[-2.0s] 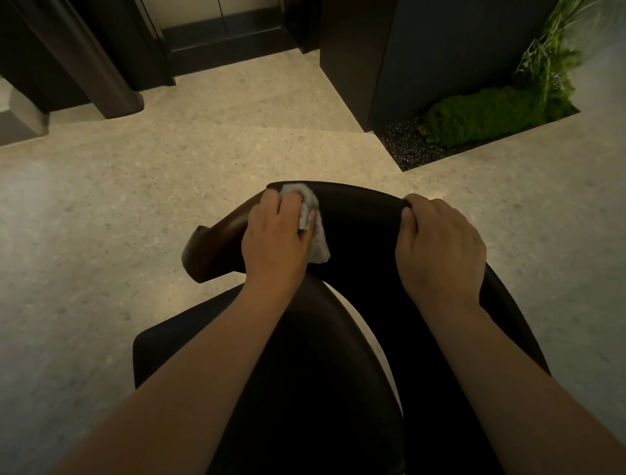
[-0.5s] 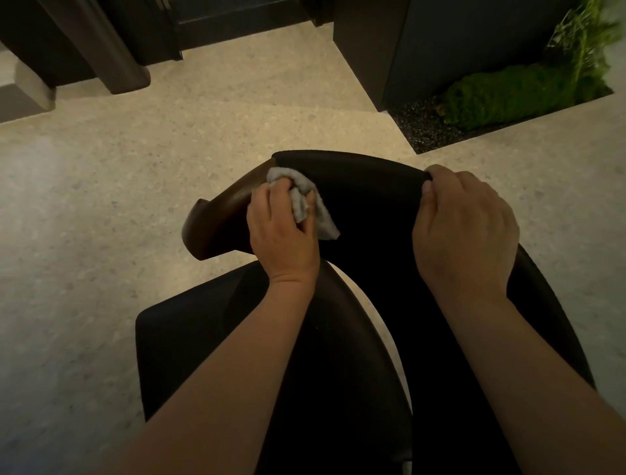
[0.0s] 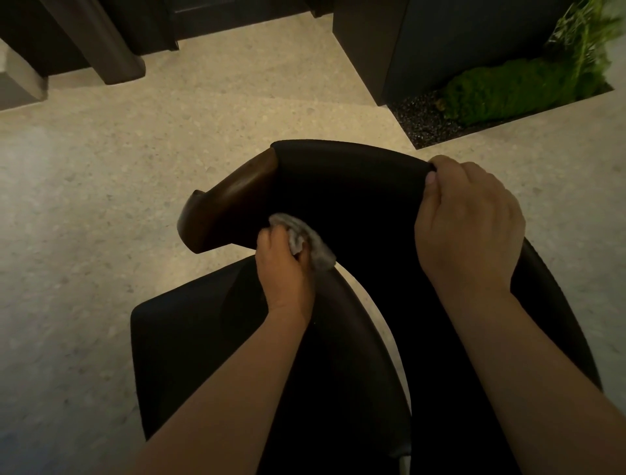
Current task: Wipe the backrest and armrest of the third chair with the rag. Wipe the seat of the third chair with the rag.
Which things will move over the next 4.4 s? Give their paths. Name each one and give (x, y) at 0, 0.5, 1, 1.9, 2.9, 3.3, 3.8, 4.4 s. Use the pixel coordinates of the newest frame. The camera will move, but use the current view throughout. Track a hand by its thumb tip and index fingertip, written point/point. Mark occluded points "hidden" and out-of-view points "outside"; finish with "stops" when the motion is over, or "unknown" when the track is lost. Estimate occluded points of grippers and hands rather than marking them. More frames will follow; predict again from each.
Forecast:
small grey rag: (301, 241) (280, 172) (274, 232) (224, 224) (280, 312) outside hidden (241, 471)
left hand: (305, 243)/(294, 227) (282, 173)/(262, 155) (283, 246)/(267, 214) (232, 239)/(207, 217) (285, 300)/(268, 285) outside/(292, 415) unknown
right hand: (442, 174)/(441, 167) (441, 172)/(441, 165) (444, 175)/(445, 168) (441, 174)/(446, 164) (436, 297)/(423, 258) outside/(456, 429) unknown

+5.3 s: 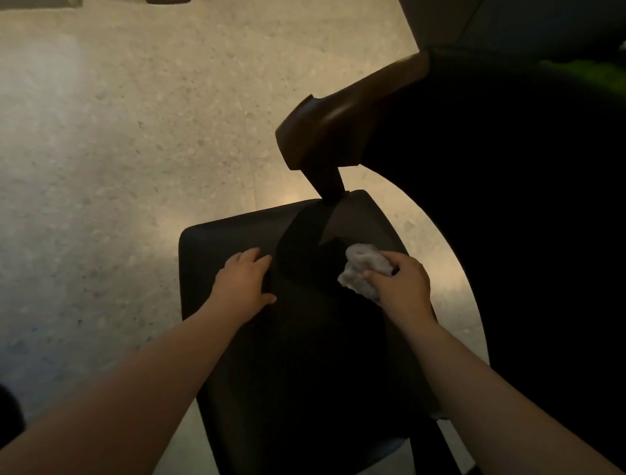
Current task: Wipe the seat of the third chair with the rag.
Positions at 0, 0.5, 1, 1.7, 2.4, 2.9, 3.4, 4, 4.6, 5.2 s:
small grey rag: (364, 270) (366, 222) (344, 211) (350, 214) (348, 209) (338, 212) (327, 209) (312, 209) (303, 212) (293, 216)
left hand: (273, 297)/(270, 250) (279, 298)/(276, 239) (280, 298)/(277, 239) (281, 297)/(277, 239) (282, 299)/(278, 240) (282, 298)/(272, 238) (283, 296)/(252, 243) stops
right hand: (368, 267)/(370, 256) (372, 220)/(375, 214) (345, 213)/(349, 205) (351, 215)/(357, 206) (348, 211)/(354, 197) (335, 218)/(341, 201) (324, 208)/(329, 195) (311, 211)/(313, 197) (302, 208)/(306, 204) (289, 214)/(293, 202)

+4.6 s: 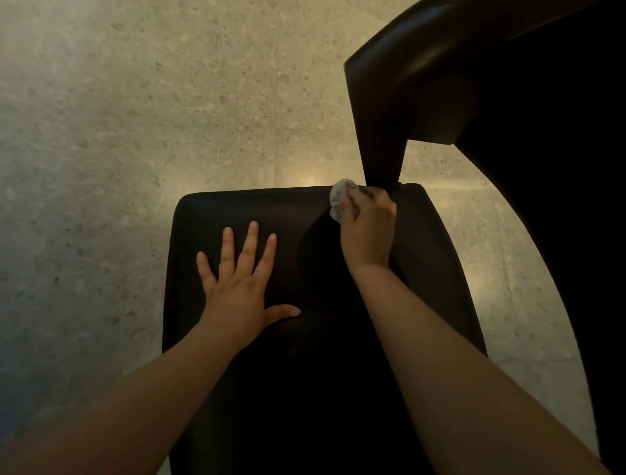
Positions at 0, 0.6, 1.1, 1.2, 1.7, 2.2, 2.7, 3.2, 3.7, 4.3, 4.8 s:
small grey rag: (342, 199) (328, 202) (328, 192) (318, 192) (315, 183) (315, 195) (301, 186) (277, 192) (279, 189) (258, 192) (214, 196)
left hand: (300, 306)/(269, 230) (301, 307)/(270, 231) (277, 302)/(238, 234) (268, 297)/(226, 232) (263, 298)/(213, 237) (263, 297)/(211, 236) (224, 295)/(179, 243) (225, 298)/(172, 248) (225, 298)/(175, 247) (224, 300)/(173, 250) (189, 289)/(155, 247)
right hand: (343, 194)/(347, 190) (323, 199)/(330, 184) (331, 179)/(328, 190) (320, 184)/(319, 190) (315, 174)/(317, 184) (314, 188)/(313, 187) (299, 177)/(296, 186) (275, 183)/(271, 191) (281, 177)/(281, 187) (255, 181)/(255, 197) (208, 187)/(206, 192)

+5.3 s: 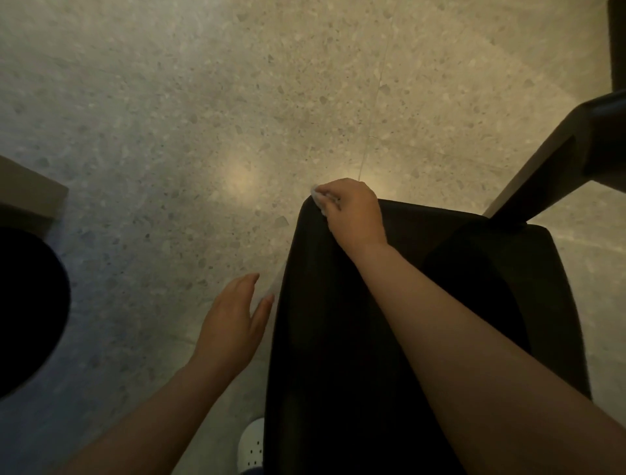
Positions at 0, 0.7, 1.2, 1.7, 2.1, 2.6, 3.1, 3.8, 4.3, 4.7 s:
small grey rag: (323, 199) (303, 264) (312, 264) (426, 241) (438, 243) (486, 250) (494, 282) (527, 279) (480, 306) (541, 283)
left hand: (270, 292)/(258, 268) (269, 302)/(259, 279) (286, 306)/(272, 278) (375, 336)/(309, 265) (377, 336)/(309, 266) (397, 340)/(327, 264) (420, 349)/(342, 268) stops
right hand: (320, 192)/(314, 192) (304, 254)/(294, 243) (314, 251)/(306, 249) (428, 235)/(422, 224) (442, 230)/(433, 218) (495, 235)/(484, 225) (495, 267)/(483, 261) (534, 269)/(520, 266) (490, 315)/(484, 295) (539, 286)/(540, 277)

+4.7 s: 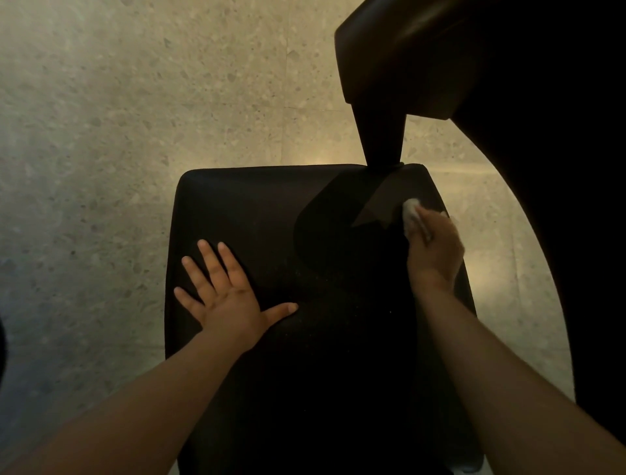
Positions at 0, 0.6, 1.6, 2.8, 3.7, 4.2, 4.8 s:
small grey rag: (414, 217) (433, 217) (385, 200) (301, 219) (296, 196) (276, 195) (261, 215)
left hand: (303, 302)/(212, 241) (304, 304)/(214, 241) (303, 304)/(214, 241) (241, 316)/(189, 247) (239, 313)/(186, 248) (237, 316)/(185, 250) (196, 342)/(173, 290)
right hand: (410, 221)/(415, 212) (437, 223)/(439, 216) (391, 197)/(390, 184) (304, 223)/(305, 206) (297, 191)/(298, 175) (274, 190)/(275, 173) (260, 203)/(257, 188)

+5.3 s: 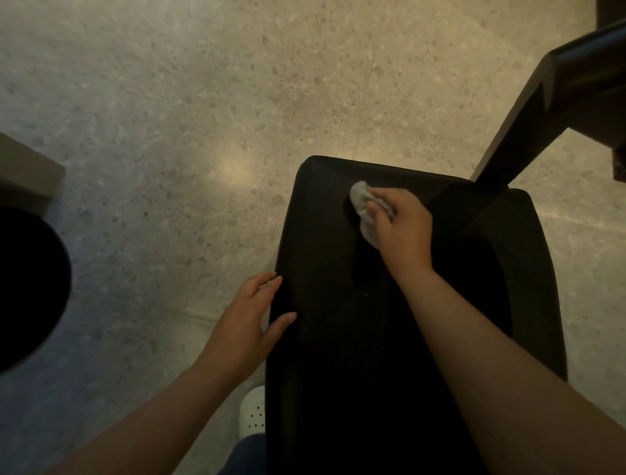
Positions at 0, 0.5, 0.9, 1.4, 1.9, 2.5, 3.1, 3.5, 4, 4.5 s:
small grey rag: (367, 210) (334, 197) (304, 224) (286, 249) (390, 273) (550, 311) (503, 320) (552, 311) (576, 323) (543, 311)
left hand: (294, 310)/(282, 266) (293, 314)/(280, 269) (259, 311)/(250, 280) (244, 315)/(237, 289) (286, 327)/(284, 294) (400, 363)/(406, 289) (388, 365)/(399, 290) stops
right hand: (370, 204)/(366, 190) (337, 195)/(332, 179) (311, 224)/(304, 202) (292, 247)/(280, 234) (393, 269)/(388, 249) (564, 305)/(563, 296) (509, 321)/(502, 309) (575, 297)/(571, 294) (595, 314)/(600, 304) (546, 316)/(549, 300)

